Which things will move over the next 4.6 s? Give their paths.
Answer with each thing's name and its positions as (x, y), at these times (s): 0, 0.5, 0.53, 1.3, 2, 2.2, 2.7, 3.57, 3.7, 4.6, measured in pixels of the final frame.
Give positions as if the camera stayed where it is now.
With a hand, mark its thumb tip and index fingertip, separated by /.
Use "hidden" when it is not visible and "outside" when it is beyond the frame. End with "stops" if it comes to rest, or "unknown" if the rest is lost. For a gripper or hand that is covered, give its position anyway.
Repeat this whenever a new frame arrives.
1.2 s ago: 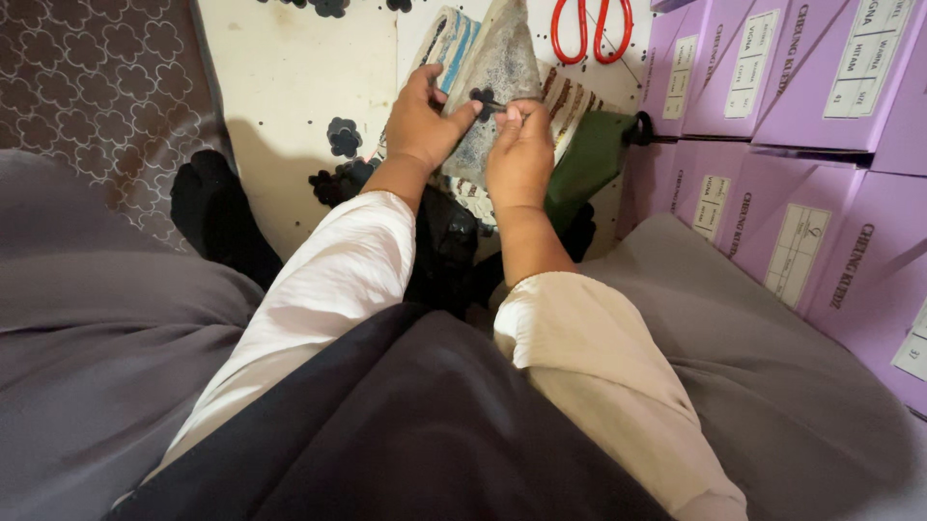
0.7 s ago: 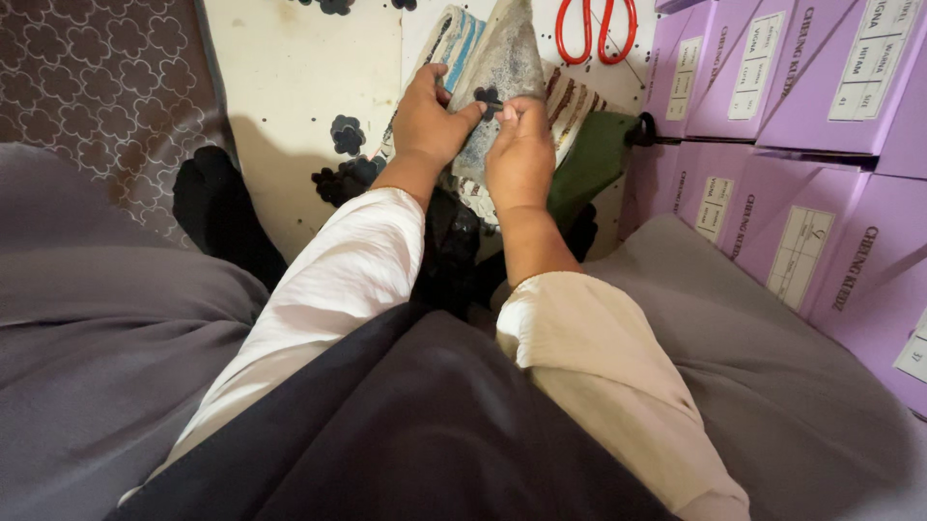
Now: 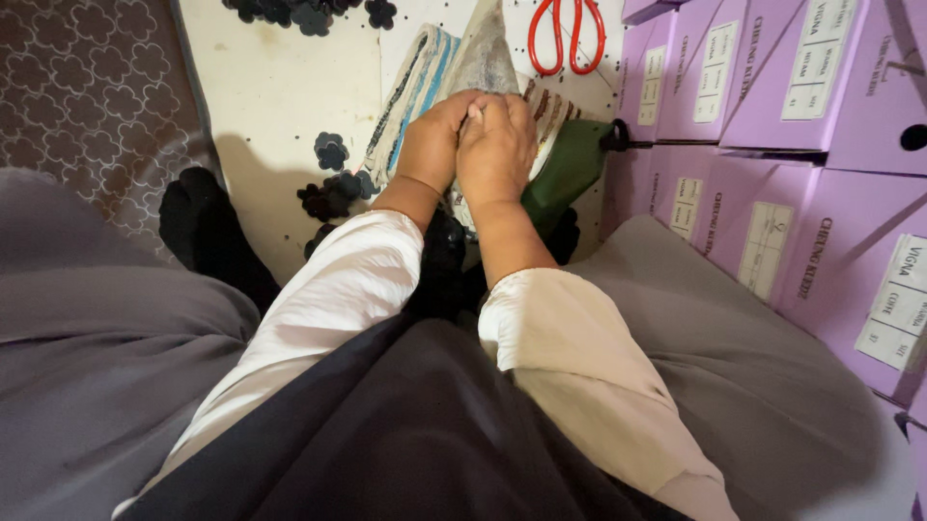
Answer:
black flower cutout: hidden hidden hidden hidden hidden hidden hidden hidden (471, 108) (469, 71)
thin metal hole punch: (478, 111) (480, 106) (482, 105) (489, 95) (482, 103) (482, 103) (481, 102) (482, 112) (482, 109) (482, 91)
green plastic shoe last: (568, 166) (567, 162) (568, 162) (549, 45) (584, 43) (498, 105) (516, 76) (583, 177) stops
left hand: (477, 117)/(482, 97) (480, 112)/(480, 99) (480, 112)/(480, 99) (481, 107)/(481, 99) (480, 111)/(481, 105) (474, 113)/(482, 103) (474, 110)/(478, 104) (472, 118)/(479, 102) (467, 118)/(471, 88) (459, 83)/(456, 73)
right hand: (471, 113)/(479, 109) (551, 145)/(587, 166) (550, 148)/(584, 168) (501, 105)/(569, 62) (501, 111)/(587, 67) (477, 157)/(528, 100) (474, 148)/(531, 99) (478, 119)/(490, 89) (484, 108)/(485, 96) (493, 110)/(496, 115)

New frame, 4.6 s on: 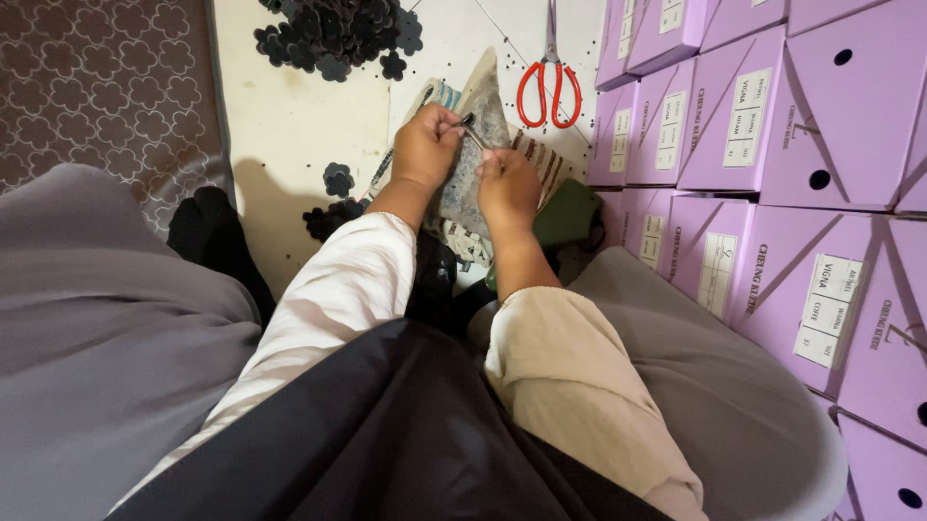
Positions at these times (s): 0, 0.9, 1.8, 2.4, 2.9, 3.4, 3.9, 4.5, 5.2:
black flower cutout: (466, 122) (423, 94) hidden hidden hidden hidden hidden hidden hidden
thin metal hole punch: (477, 139) (484, 144) (483, 162) (480, 160) (494, 155) (478, 117) (465, 118) stops
black flower cutout: hidden hidden hidden outside (414, 81) (459, 89) (454, 88) (462, 97) (476, 105)
left hand: (457, 131)/(455, 123) (427, 99)/(420, 81) (353, 54)/(343, 51) outside (405, 90)/(399, 84) (448, 98)/(445, 90) (444, 99)/(447, 87) (452, 105)/(455, 98) (456, 109)/(460, 102)
right hand: (486, 154)/(487, 160) (492, 147)/(482, 174) (479, 171)/(466, 182) (476, 176)/(466, 186) (478, 166)/(474, 167) (478, 128)/(480, 125) (466, 129)/(470, 126) (472, 127)/(477, 133) (474, 127)/(458, 138)

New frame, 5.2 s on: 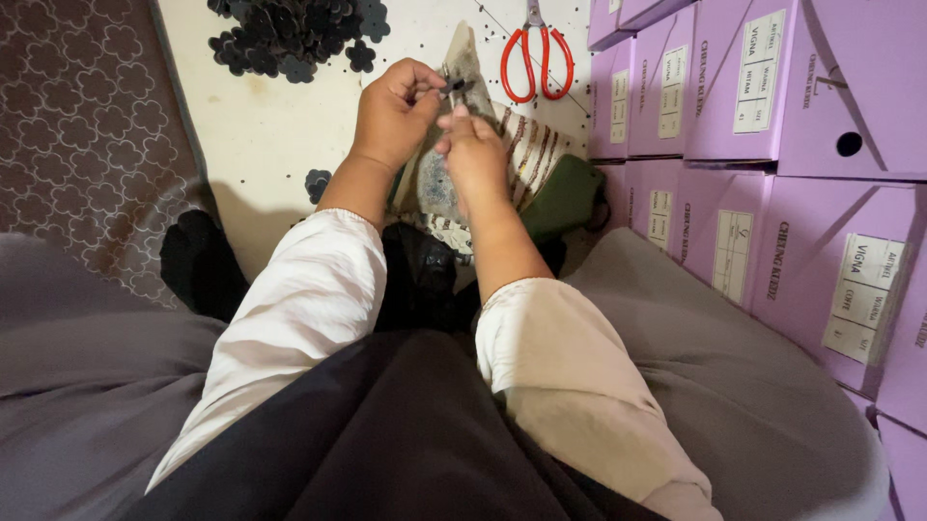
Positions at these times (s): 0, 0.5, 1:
thin metal hole punch: (452, 101) (428, 96) (495, 102)
black flower cutout: (455, 87) (425, 78) (419, 63)
left hand: (434, 94)/(436, 85) (406, 84)/(408, 70) (409, 74)/(411, 73)
right hand: (456, 110)/(442, 124) (429, 115)/(418, 120) (469, 111)/(465, 101)

